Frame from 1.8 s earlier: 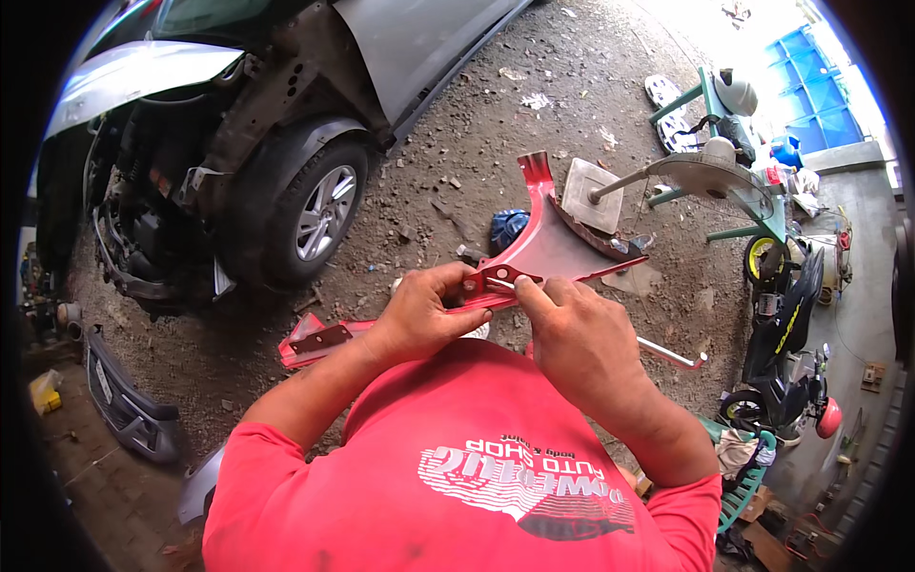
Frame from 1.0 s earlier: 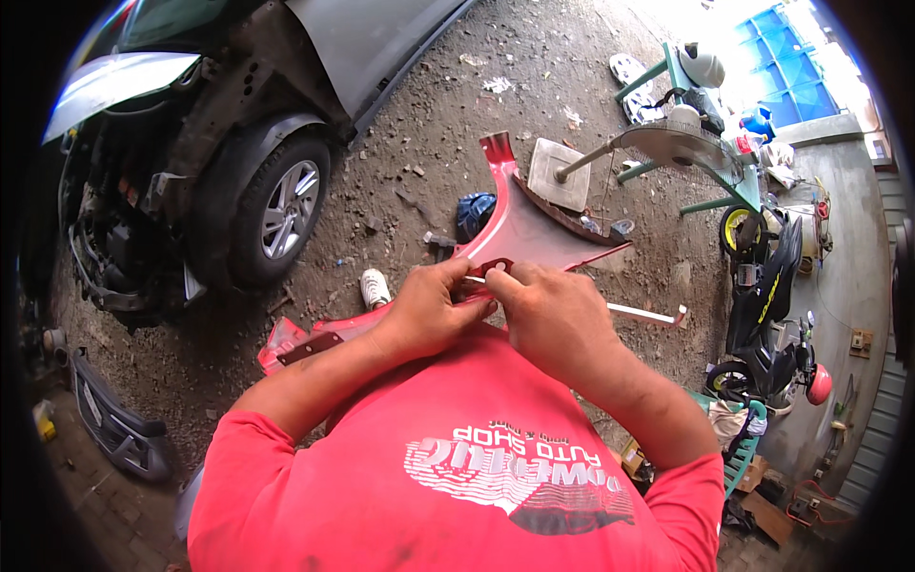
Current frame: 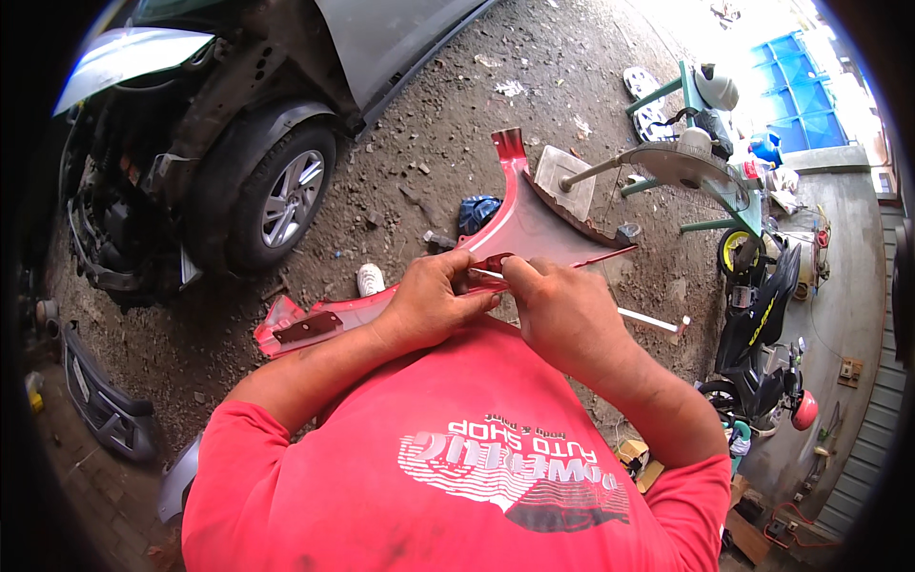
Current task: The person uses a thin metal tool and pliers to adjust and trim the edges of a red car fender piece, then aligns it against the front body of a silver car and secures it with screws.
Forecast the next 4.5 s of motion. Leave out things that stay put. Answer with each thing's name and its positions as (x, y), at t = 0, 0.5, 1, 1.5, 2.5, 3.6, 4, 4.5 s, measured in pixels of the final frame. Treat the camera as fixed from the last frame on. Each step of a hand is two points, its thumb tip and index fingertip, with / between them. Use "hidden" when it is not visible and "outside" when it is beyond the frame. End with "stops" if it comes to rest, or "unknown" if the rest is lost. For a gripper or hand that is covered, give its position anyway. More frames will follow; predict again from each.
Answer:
red car fender: (526, 233) (521, 216) (507, 218) (496, 215) (480, 202) (452, 255) (491, 236) (445, 275)
thin metal pry tool: (579, 300) (591, 283) (566, 287) (566, 263) (557, 237) (546, 247) (585, 163) (525, 250)
left hand: (489, 301)/(487, 276) (484, 290)/(480, 266) (477, 288)/(471, 264) (468, 293)/(462, 267) (458, 284)/(453, 275) (441, 274)/(430, 272) (442, 273)/(430, 271) (440, 282)/(429, 270)
right hand: (522, 302)/(519, 276) (536, 278)/(537, 267) (513, 284)/(510, 268) (496, 284)/(494, 261) (472, 272)/(474, 258) (470, 238)/(485, 235) (443, 156)/(489, 162) (454, 280)/(457, 245)

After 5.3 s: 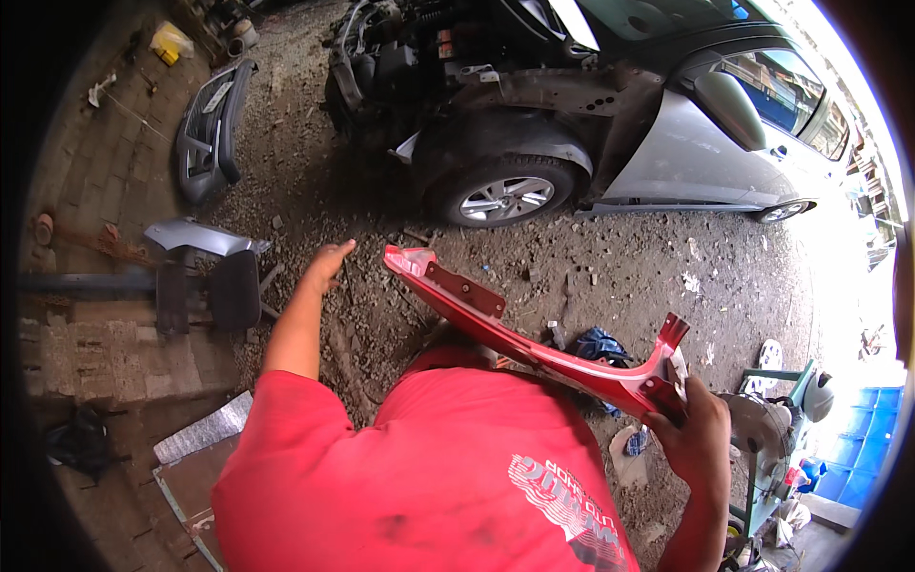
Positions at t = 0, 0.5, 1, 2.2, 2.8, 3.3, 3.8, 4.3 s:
red car fender: (550, 362) (529, 340) (501, 350) (539, 390) (518, 391) (587, 372) (707, 428) (674, 416)
thin metal pry tool: (683, 393) (650, 440) (596, 434) (592, 452) (622, 413) (727, 327) (735, 349) (745, 382)
left hand: (351, 241)/(339, 245) (383, 257)/(388, 242) (352, 224)/(356, 215) (460, 354)/(484, 352) (413, 362)/(448, 355) (472, 379)/(497, 373) (552, 464)/(594, 465) (474, 218)/(497, 161)
right hand: (646, 417)/(676, 398) (607, 443)/(636, 425) (547, 414)/(576, 398) (582, 419)/(605, 411) (628, 380)/(613, 375) (728, 295)/(736, 305) (833, 307)/(862, 273) (701, 348)/(723, 299)

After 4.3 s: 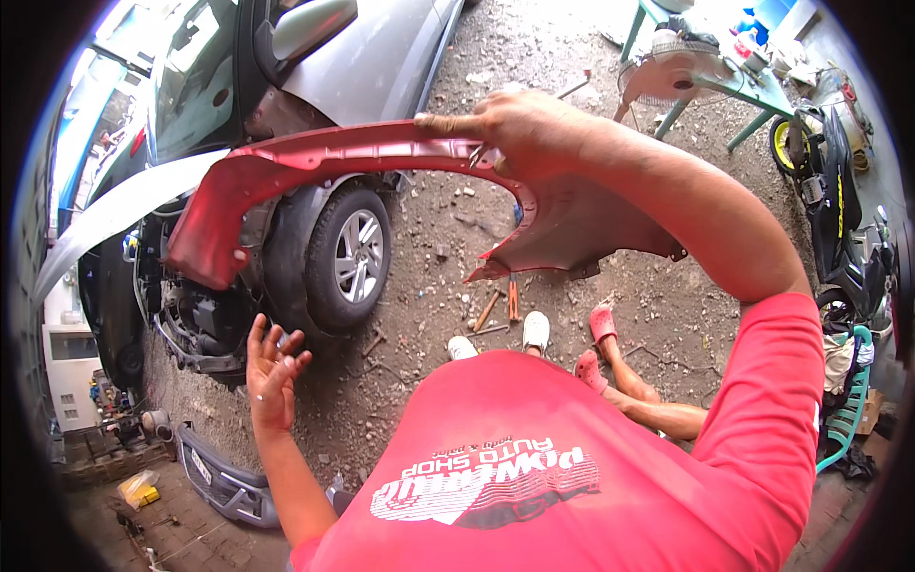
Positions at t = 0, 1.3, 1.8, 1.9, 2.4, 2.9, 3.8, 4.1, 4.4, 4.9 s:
red car fender: (550, 214) (483, 257) (481, 264) (480, 261) (502, 244) (523, 247) (560, 229) (552, 225) (534, 231) (535, 252)
thin metal pry tool: (543, 107) (547, 212) (541, 221) (552, 222) (575, 207) (583, 214) (548, 335) (533, 378) (526, 378) (536, 371)
left hand: (291, 360)/(264, 316) (371, 372)/(354, 339) (367, 358)/(376, 348) (374, 350)/(388, 342) (416, 324)/(425, 318) (452, 358)/(447, 317) (462, 346)/(460, 330) (453, 358)/(444, 338) (445, 370)/(437, 350) (461, 393)/(445, 356)
right hand: (482, 159)/(419, 131) (530, 259)/(476, 245) (523, 295)/(475, 250) (536, 274)/(489, 240) (552, 236)/(518, 204) (557, 246)/(529, 206) (508, 341)/(506, 359) (484, 363)/(490, 381) (479, 374)/(485, 375) (478, 382)/(477, 382)

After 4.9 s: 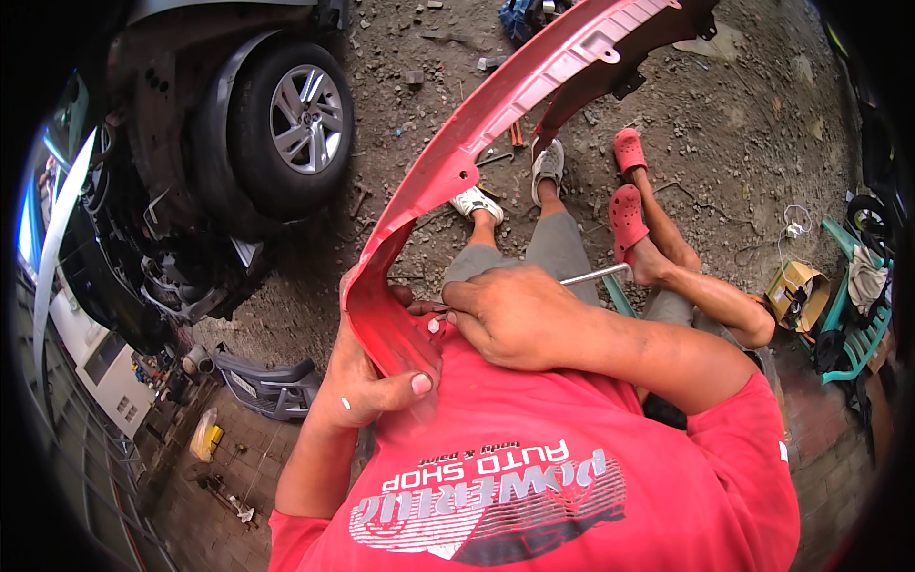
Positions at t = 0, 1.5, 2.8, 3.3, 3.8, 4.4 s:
red car fender: (536, 79) (568, 114) (512, 87) (525, 81) (487, 60) (505, 15)
thin metal pry tool: (550, 286) (563, 307) (561, 285) (547, 296) (547, 325) (459, 297)
left hand: (422, 380)/(401, 282) (437, 389)/(400, 266) (441, 367)/(390, 259) (441, 366)/(397, 258) (427, 316)/(415, 246) (427, 294)/(409, 230)
right hand: (458, 318)/(460, 307) (471, 334)/(467, 318) (462, 323)/(455, 303) (470, 317)/(474, 308) (489, 334)/(486, 321) (488, 318)/(494, 319)

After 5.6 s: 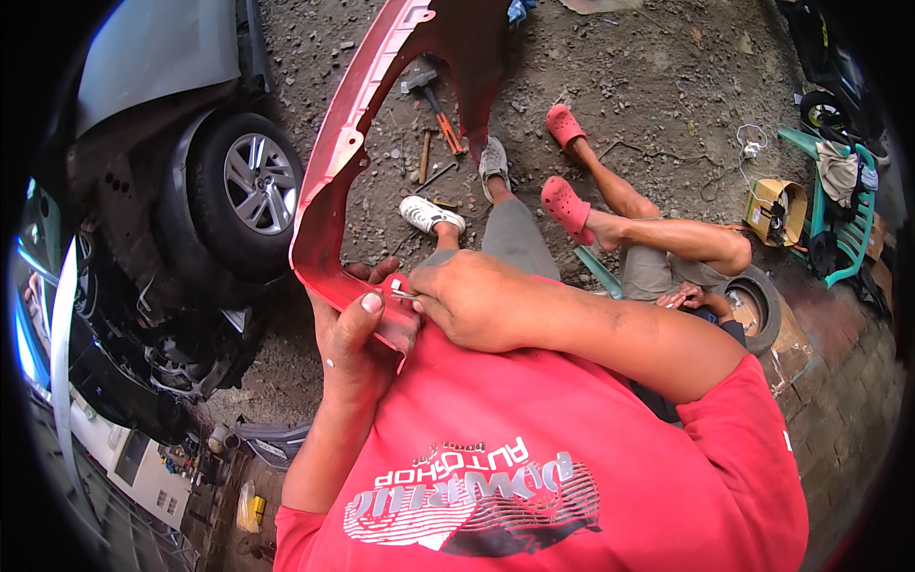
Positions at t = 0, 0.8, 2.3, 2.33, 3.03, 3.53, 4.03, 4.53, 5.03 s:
red car fender: (400, 43) (422, 31) (454, 39) (469, 34) (462, 35) (501, 8) outside (442, 14) (380, 143)
thin metal pry tool: (406, 296) (413, 295) (457, 193) (454, 191) (463, 222) (473, 222) (486, 223) (501, 224) (493, 194)
left hand: (370, 301)/(344, 247) (377, 287)/(368, 253) (453, 285)/(375, 214) (456, 286)/(379, 213) (430, 290)/(370, 213) (377, 235)/(377, 214) (414, 224)/(320, 130) (355, 234)/(352, 214) (189, 257)/(195, 229)
right hand: (421, 306)/(427, 299) (434, 310)/(418, 275) (441, 272)/(437, 265) (444, 270)/(441, 265) (430, 269)/(435, 253) (440, 259)/(422, 234) (419, 227)/(416, 227) (411, 169)/(425, 207) (473, 124)/(452, 142)

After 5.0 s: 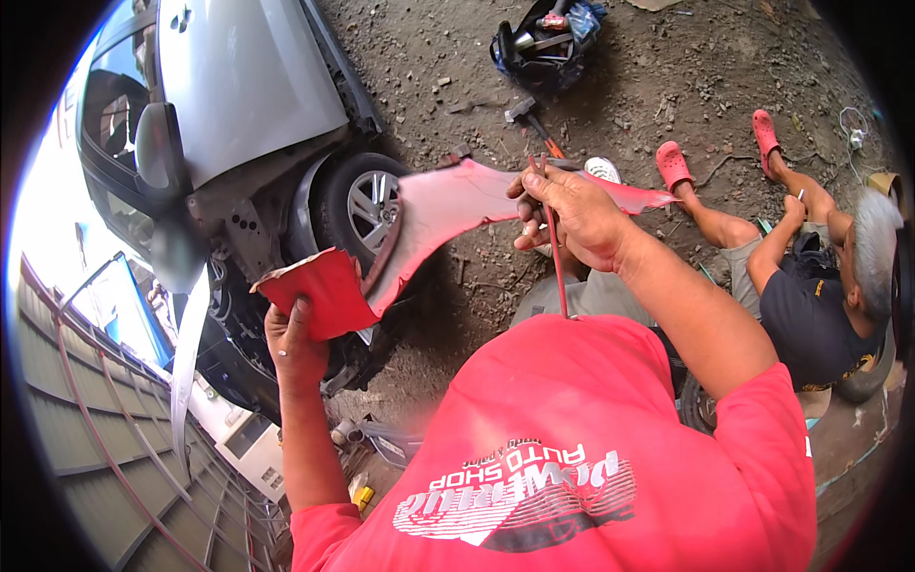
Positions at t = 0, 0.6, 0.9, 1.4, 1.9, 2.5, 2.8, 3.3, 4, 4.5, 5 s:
red car fender: (450, 203) (486, 245) (478, 252) (455, 302) (463, 291) (478, 261) (499, 255) (509, 242) (494, 243) (484, 234) (505, 226)
thin metal pry tool: (553, 243) (555, 278) (572, 289) (620, 273) (594, 267) (540, 307) (539, 322) (533, 309) (498, 328) (496, 328) (483, 324)
left hand: (298, 303)/(304, 282) (387, 346)/(400, 325) (414, 360)/(429, 338) (522, 397)/(522, 384) (536, 400)/(525, 378) (474, 361)/(488, 342) (468, 380)/(486, 357) (441, 366)/(463, 339) (411, 381)/(485, 336) (448, 358)/(490, 322) (447, 351)/(479, 330)
right hand: (524, 178)/(511, 197) (510, 233)/(508, 254) (514, 244)/(517, 257) (581, 242)/(593, 260) (567, 259)/(583, 255) (526, 318)/(507, 306) (513, 338)/(492, 331) (502, 328)/(481, 315) (509, 326)/(490, 316) (520, 344)/(510, 322) (504, 344)/(496, 325)

